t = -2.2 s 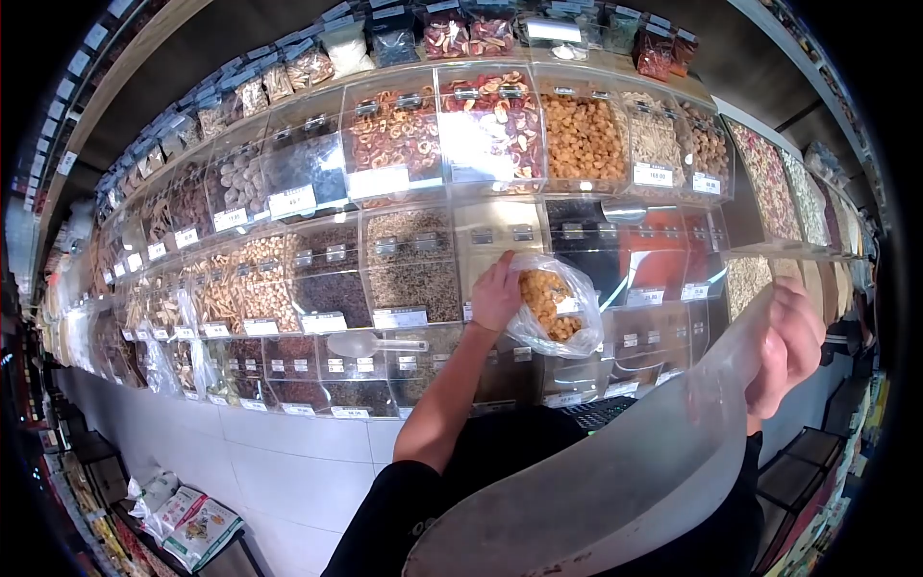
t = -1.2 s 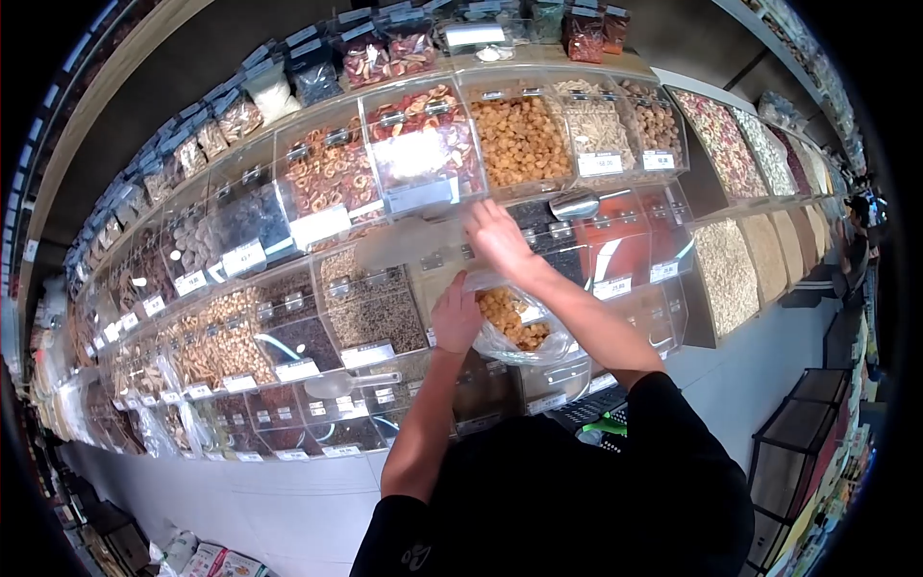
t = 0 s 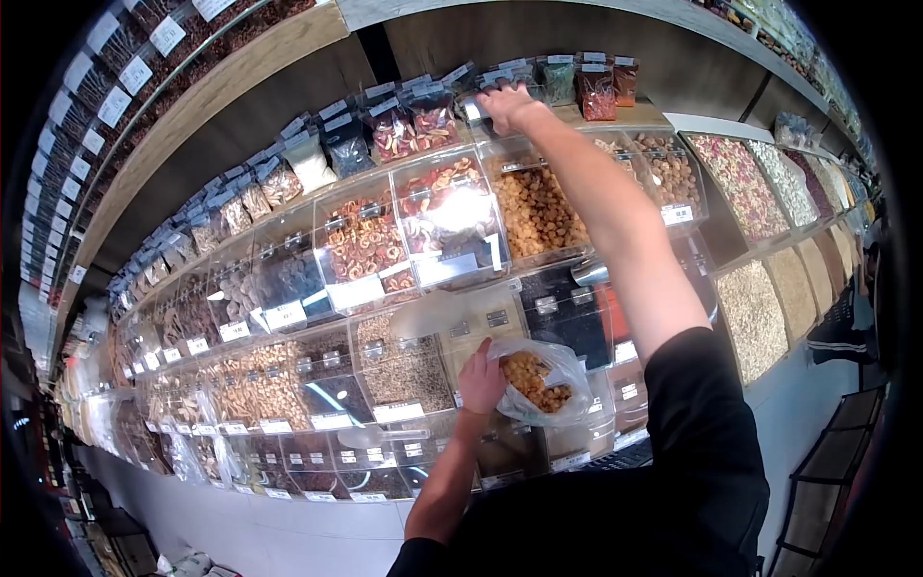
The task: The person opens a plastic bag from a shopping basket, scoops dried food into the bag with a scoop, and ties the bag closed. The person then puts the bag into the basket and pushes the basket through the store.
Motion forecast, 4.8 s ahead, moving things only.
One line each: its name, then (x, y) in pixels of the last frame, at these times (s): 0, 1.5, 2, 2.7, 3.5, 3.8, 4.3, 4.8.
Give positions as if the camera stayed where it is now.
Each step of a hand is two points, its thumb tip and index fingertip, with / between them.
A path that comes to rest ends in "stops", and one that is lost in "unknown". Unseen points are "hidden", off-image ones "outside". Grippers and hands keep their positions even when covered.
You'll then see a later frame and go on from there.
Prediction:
clear plastic bag of dried fruit: (539, 381) (546, 399) (545, 416) (588, 462) (529, 417) (526, 427) (522, 430) (524, 445)
clear hinged bin lid with price label: (498, 118) (540, 211) stops
left hand: (496, 366)/(496, 348) (468, 379)/(483, 363) (533, 419)/(542, 398) (582, 454)/(593, 427) (637, 448)/(642, 439) (688, 468)/(673, 473) (528, 345)/(540, 359) (486, 392)/(515, 402)
right hand: (500, 120)/(484, 101) (613, 381)/(618, 379) (568, 395)/(571, 396) (604, 419)/(591, 435) (509, 431)/(524, 367) (495, 415)/(491, 375) (511, 485)/(501, 468) (636, 381)/(674, 327)

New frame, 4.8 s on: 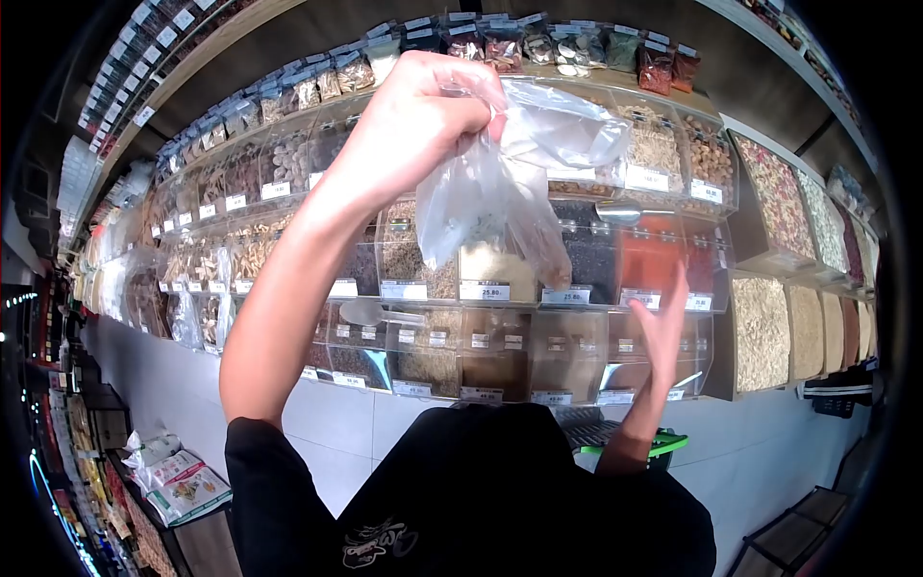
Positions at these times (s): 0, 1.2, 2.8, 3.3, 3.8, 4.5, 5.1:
clear plastic bag of dried fruit: (505, 188) (468, 225) (450, 278) (458, 262) (437, 248) (446, 300) (348, 315)
left hand: (481, 124)/(501, 132) (375, 208)/(381, 203) (436, 229)/(455, 230) (431, 215)/(444, 218) (498, 270)/(506, 274) (468, 218)/(489, 227) (394, 193)/(409, 196)
right hand: (632, 303)/(678, 261) (521, 258)/(524, 255) (615, 340)/(643, 313) (528, 328)/(563, 264) (400, 289)/(416, 241) (386, 299)/(392, 264) (313, 380)/(299, 367)

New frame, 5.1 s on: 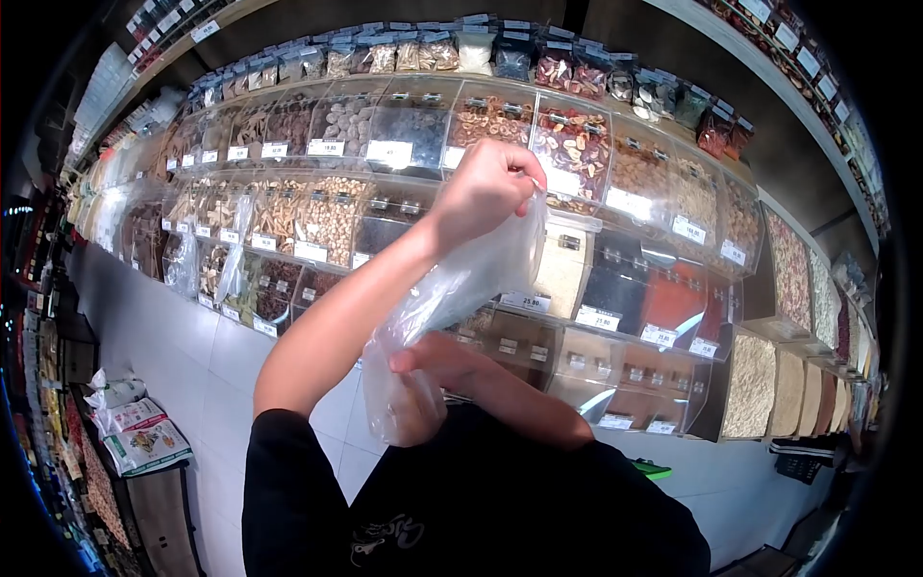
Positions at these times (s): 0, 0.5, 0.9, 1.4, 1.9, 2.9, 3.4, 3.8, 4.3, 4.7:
clear plastic bag of dried fruit: (450, 300) (465, 206) (425, 179) (322, 203) (340, 285) (435, 205) (386, 260) (458, 265) (481, 307) (498, 275)
left hand: (528, 188)/(541, 197) (416, 107)/(434, 107) (322, 157)/(330, 151) (370, 250)/(365, 248) (340, 223)/(338, 220) (367, 184)/(379, 180) (445, 161)/(445, 160) (456, 341)/(462, 323) (435, 272)/(429, 258) (454, 222)/(466, 235)
right hand: (387, 364)/(361, 346) (468, 265)/(460, 266) (491, 210)/(489, 216) (293, 157)/(289, 162) (353, 366)/(355, 360) (442, 206)/(443, 201) (345, 228)/(342, 230) (470, 187)/(460, 185) (537, 350)/(533, 348) (558, 321)/(555, 320)

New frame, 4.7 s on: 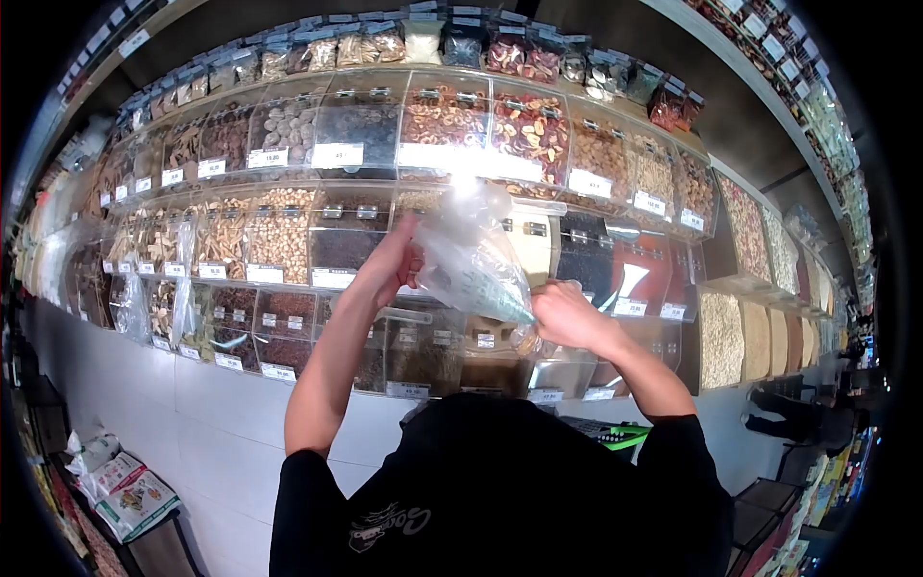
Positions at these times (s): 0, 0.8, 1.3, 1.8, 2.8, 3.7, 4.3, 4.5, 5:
clear plastic bag of dried fruit: (480, 277) (458, 194) (363, 164) (385, 175) (429, 285) (373, 153) (420, 224) (438, 317) (474, 292)
left hand: (429, 228)/(440, 239) (379, 204)/(391, 195) (324, 253)/(335, 255) (411, 280)/(426, 276) (351, 245)/(357, 254) (358, 259)/(370, 268) (547, 244)/(561, 257) (559, 255)/(579, 272) (550, 238)/(570, 258)
right hand: (546, 314)/(541, 313) (555, 195)/(545, 188) (449, 69)/(447, 68) (406, 59)/(403, 60) (506, 322)/(495, 316) (433, 49)/(428, 50) (309, 168)/(311, 158) (318, 303)/(323, 284) (378, 447)/(371, 431)

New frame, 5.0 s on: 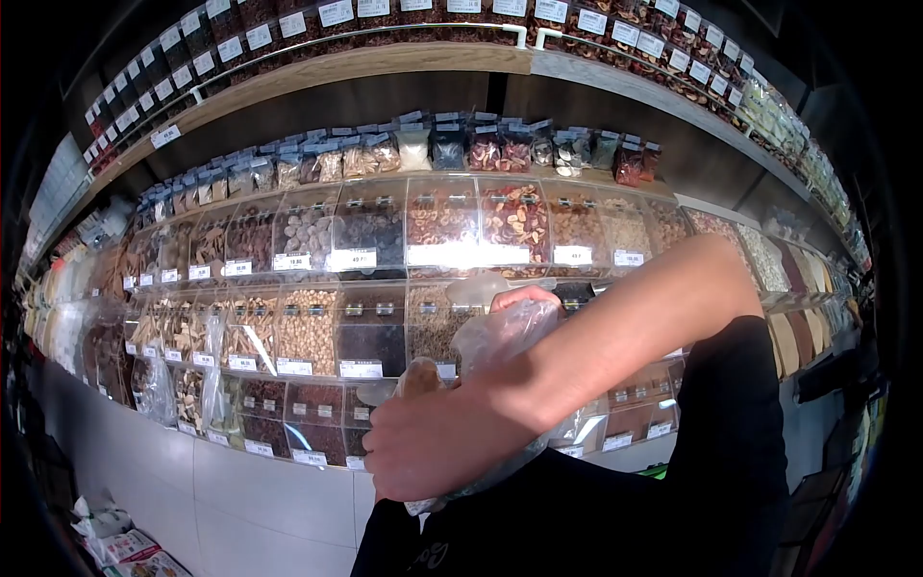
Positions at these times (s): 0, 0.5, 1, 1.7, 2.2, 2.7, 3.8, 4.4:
clear plastic bag of dried fruit: (483, 346) (464, 363) (475, 367) (479, 379) (499, 370) (509, 361) (516, 362) (535, 366)
left hand: (531, 300)/(549, 312) (466, 290)/(476, 292) (412, 372)/(422, 378) (458, 370)/(455, 360) (487, 377)/(486, 374) (513, 395)/(511, 392) (507, 366)/(504, 355) (459, 339)/(455, 336)
right hand: (423, 476)/(416, 464) (460, 478)/(451, 467) (526, 372)/(514, 373) (473, 369)/(479, 363) (486, 350)/(488, 355) (504, 345)/(510, 347) (522, 346)/(527, 327) (554, 349)/(550, 334)

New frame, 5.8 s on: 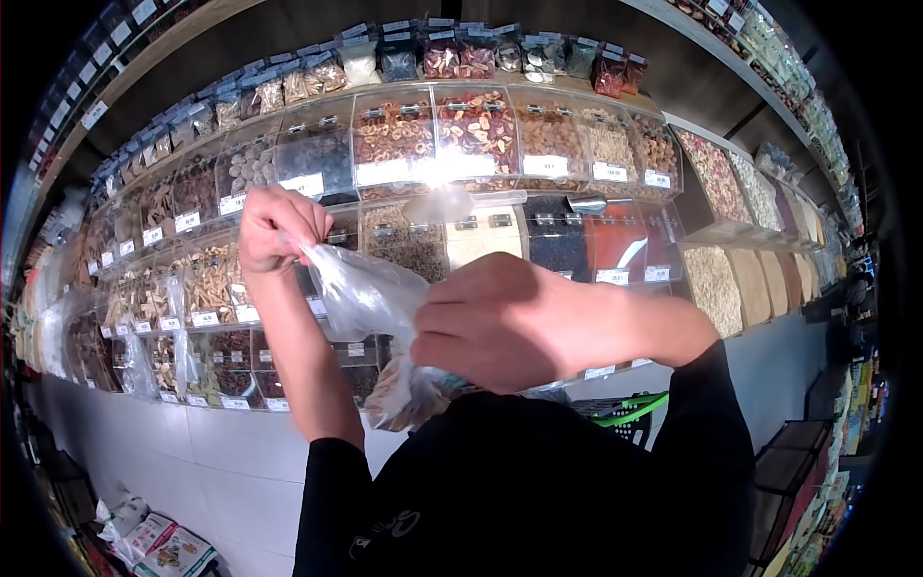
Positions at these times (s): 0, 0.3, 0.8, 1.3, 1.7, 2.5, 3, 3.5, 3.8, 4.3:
clear plastic bag of dried fruit: (389, 329) (344, 246) (475, 271) (453, 322) (486, 373) (628, 398) (684, 475) (622, 468) (583, 429) (561, 419)
left hand: (293, 249)/(303, 241) (351, 166)/(359, 187) (569, 217)/(582, 244) (381, 356)/(383, 354) (470, 406)/(462, 390) (658, 429)/(678, 408) (677, 503)/(687, 508) (592, 488)/(593, 487) (568, 495)/(567, 492) (550, 485)/(549, 482)
right hand: (469, 357)/(446, 349) (324, 386)/(314, 368) (391, 238)/(386, 236) (534, 285)/(534, 281) (500, 367)/(499, 352) (590, 389)/(592, 371) (676, 453)/(679, 449) (632, 465)/(633, 461) (583, 438)/(581, 436) (558, 428)/(556, 432)

